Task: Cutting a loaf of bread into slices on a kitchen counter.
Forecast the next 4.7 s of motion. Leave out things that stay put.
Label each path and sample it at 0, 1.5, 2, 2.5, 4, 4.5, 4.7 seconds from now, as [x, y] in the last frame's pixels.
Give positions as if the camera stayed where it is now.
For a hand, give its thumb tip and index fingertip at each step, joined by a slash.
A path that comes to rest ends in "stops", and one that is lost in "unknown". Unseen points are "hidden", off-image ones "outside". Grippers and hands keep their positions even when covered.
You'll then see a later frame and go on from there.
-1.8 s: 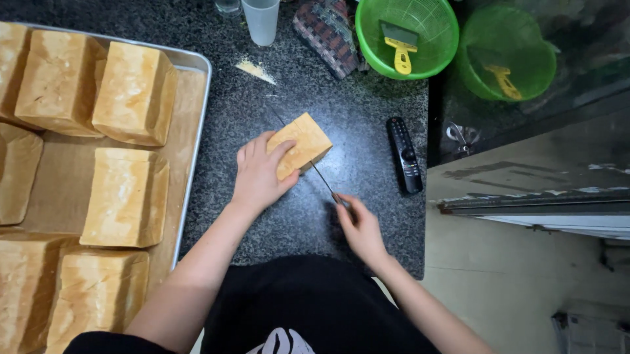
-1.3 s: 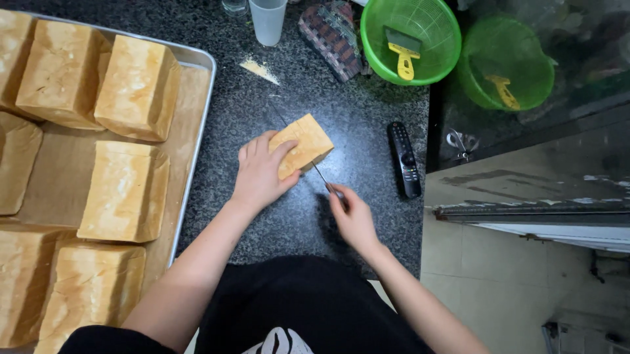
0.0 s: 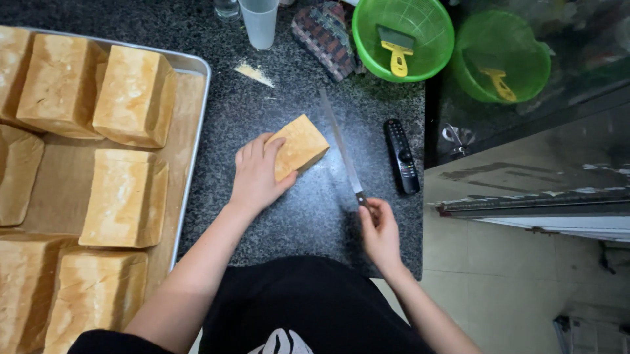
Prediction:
long bread knife with dark handle: [346, 160] [306, 158] [305, 157] [326, 187] [311, 166] [305, 158] [307, 160]
right hand: [362, 210]/[364, 206] [334, 203]/[335, 187] [331, 198]/[331, 184] [353, 226]/[353, 211] [341, 211]/[340, 196] [331, 197]/[331, 183] [333, 201]/[333, 187]

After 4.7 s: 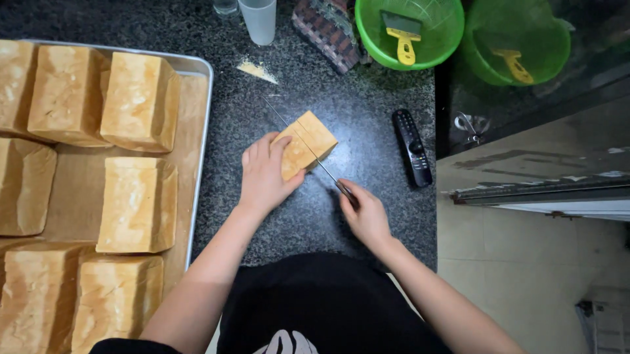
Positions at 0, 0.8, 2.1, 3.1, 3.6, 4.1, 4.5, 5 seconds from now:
long bread knife with dark handle: [314, 155] [301, 140] [329, 176] [311, 162] [332, 188] [308, 159] [327, 181] [314, 167]
right hand: [342, 196]/[342, 182] [333, 186]/[333, 170] [360, 222]/[360, 206] [342, 205]/[342, 190] [359, 225]/[359, 209] [338, 199]/[338, 183] [356, 220]/[355, 205] [348, 212]/[346, 195]

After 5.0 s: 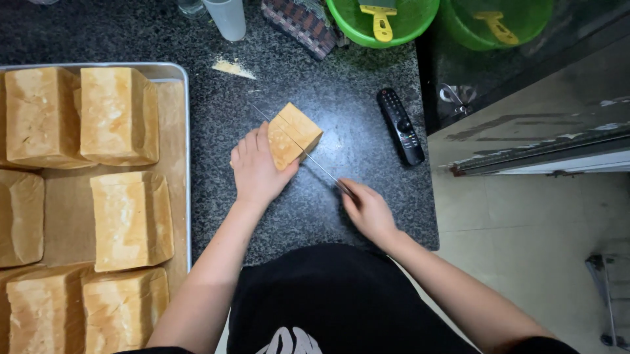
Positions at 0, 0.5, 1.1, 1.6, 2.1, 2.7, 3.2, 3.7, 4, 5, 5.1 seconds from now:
long bread knife with dark handle: [306, 154] [294, 144] [307, 157] [325, 172] [292, 142] [306, 155] [331, 176] [298, 149] [313, 177] [329, 167] [327, 168]
golden rectangular bread loaf: [281, 142] [281, 142] [282, 144] [281, 144] [282, 143] [282, 144] [282, 144] [282, 144] [280, 152] [292, 149] [290, 151]
left hand: [295, 163]/[264, 122] [294, 163]/[264, 123] [296, 164]/[265, 124] [295, 164]/[263, 124] [295, 164]/[265, 123] [296, 163]/[265, 124] [296, 164]/[265, 125] [295, 163]/[264, 125] [291, 171]/[260, 131] [288, 186]/[249, 156] [288, 187]/[251, 160]
right hand: [345, 196]/[341, 180] [328, 180]/[324, 165] [344, 194]/[341, 180] [356, 205]/[353, 189] [327, 179]/[324, 163] [336, 187]/[333, 172] [361, 209]/[359, 193] [330, 180]/[326, 165] [351, 221]/[348, 206] [363, 214]/[362, 199] [362, 214]/[360, 200]

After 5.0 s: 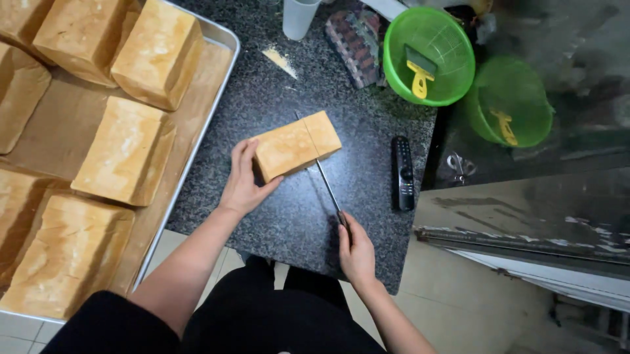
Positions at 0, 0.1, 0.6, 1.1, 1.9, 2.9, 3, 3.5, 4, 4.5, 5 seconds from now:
long bread knife with dark handle: [323, 175] [321, 175] [313, 140] [322, 152] [310, 137] [335, 178] [336, 178] [322, 160] [311, 139] [327, 164] [324, 162]
left hand: [280, 181]/[253, 140] [278, 181]/[254, 144] [285, 183]/[264, 144] stops
right hand: [342, 228]/[344, 214] [341, 228]/[342, 214] [331, 186]/[335, 171] [345, 200]/[344, 182] [333, 183]/[329, 163] [360, 228]/[356, 210] [358, 226]/[354, 208] [348, 209]/[345, 191] [332, 186]/[330, 169] [350, 213]/[347, 196] [350, 212]/[346, 193]

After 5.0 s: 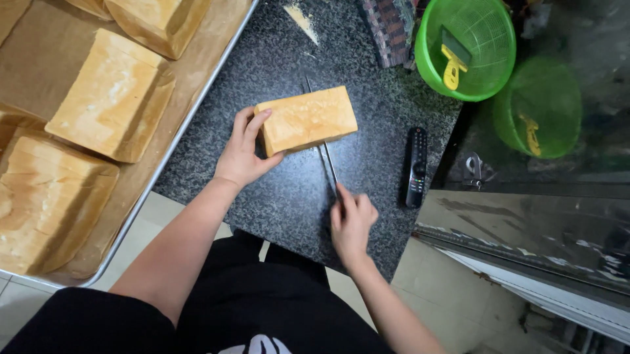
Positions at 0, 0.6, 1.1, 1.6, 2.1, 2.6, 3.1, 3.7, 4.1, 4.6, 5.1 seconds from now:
long bread knife with dark handle: [326, 149] [321, 123] [319, 119] [330, 160] [324, 147] [315, 110] [323, 142] [325, 154] [319, 127] [337, 134] [371, 141]
left hand: [281, 157]/[268, 111] [281, 154]/[268, 109] [281, 155]/[270, 109] [280, 156]/[269, 111] [284, 155]/[265, 107] [284, 155]/[265, 106] [284, 156]/[265, 108] [285, 156]/[267, 108] [284, 155]/[265, 107] [284, 158]/[264, 108] [299, 155]/[278, 96]
right hand: [337, 207]/[341, 187] [333, 179]/[335, 160] [329, 173]/[331, 154] [339, 213]/[342, 193] [335, 202]/[337, 182] [323, 166]/[326, 146] [333, 194]/[335, 175] [335, 208]/[337, 188] [329, 184]/[330, 164] [345, 203]/[350, 184] [365, 195]/[373, 178]

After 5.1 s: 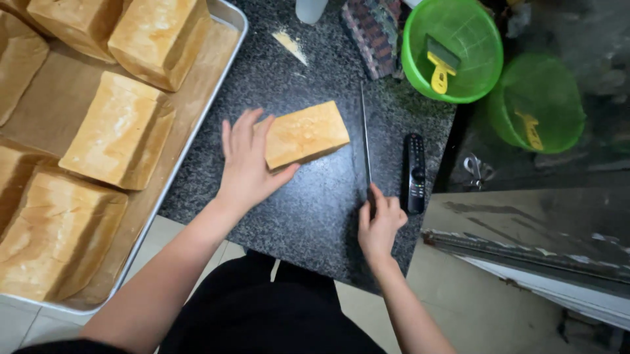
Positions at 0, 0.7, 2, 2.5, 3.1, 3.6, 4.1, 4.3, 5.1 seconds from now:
long bread knife with dark handle: [367, 150] [321, 146] [326, 156] [317, 136] [307, 114] [327, 165] [305, 113] [315, 142] [313, 140]
left hand: [295, 169]/[269, 116] [315, 155]/[300, 105] [313, 155]/[299, 104] [311, 155]/[300, 105] [311, 155]/[296, 103] [310, 154]/[299, 105] [306, 157]/[296, 105] [305, 157]/[294, 106] [296, 160]/[278, 107]
right hand: [366, 204]/[373, 186] [338, 207]/[338, 184] [343, 220]/[344, 197] [333, 197]/[333, 176] [325, 177]/[325, 155] [344, 230]/[344, 206] [319, 170]/[320, 149] [332, 203]/[331, 182] [329, 200]/[329, 178]

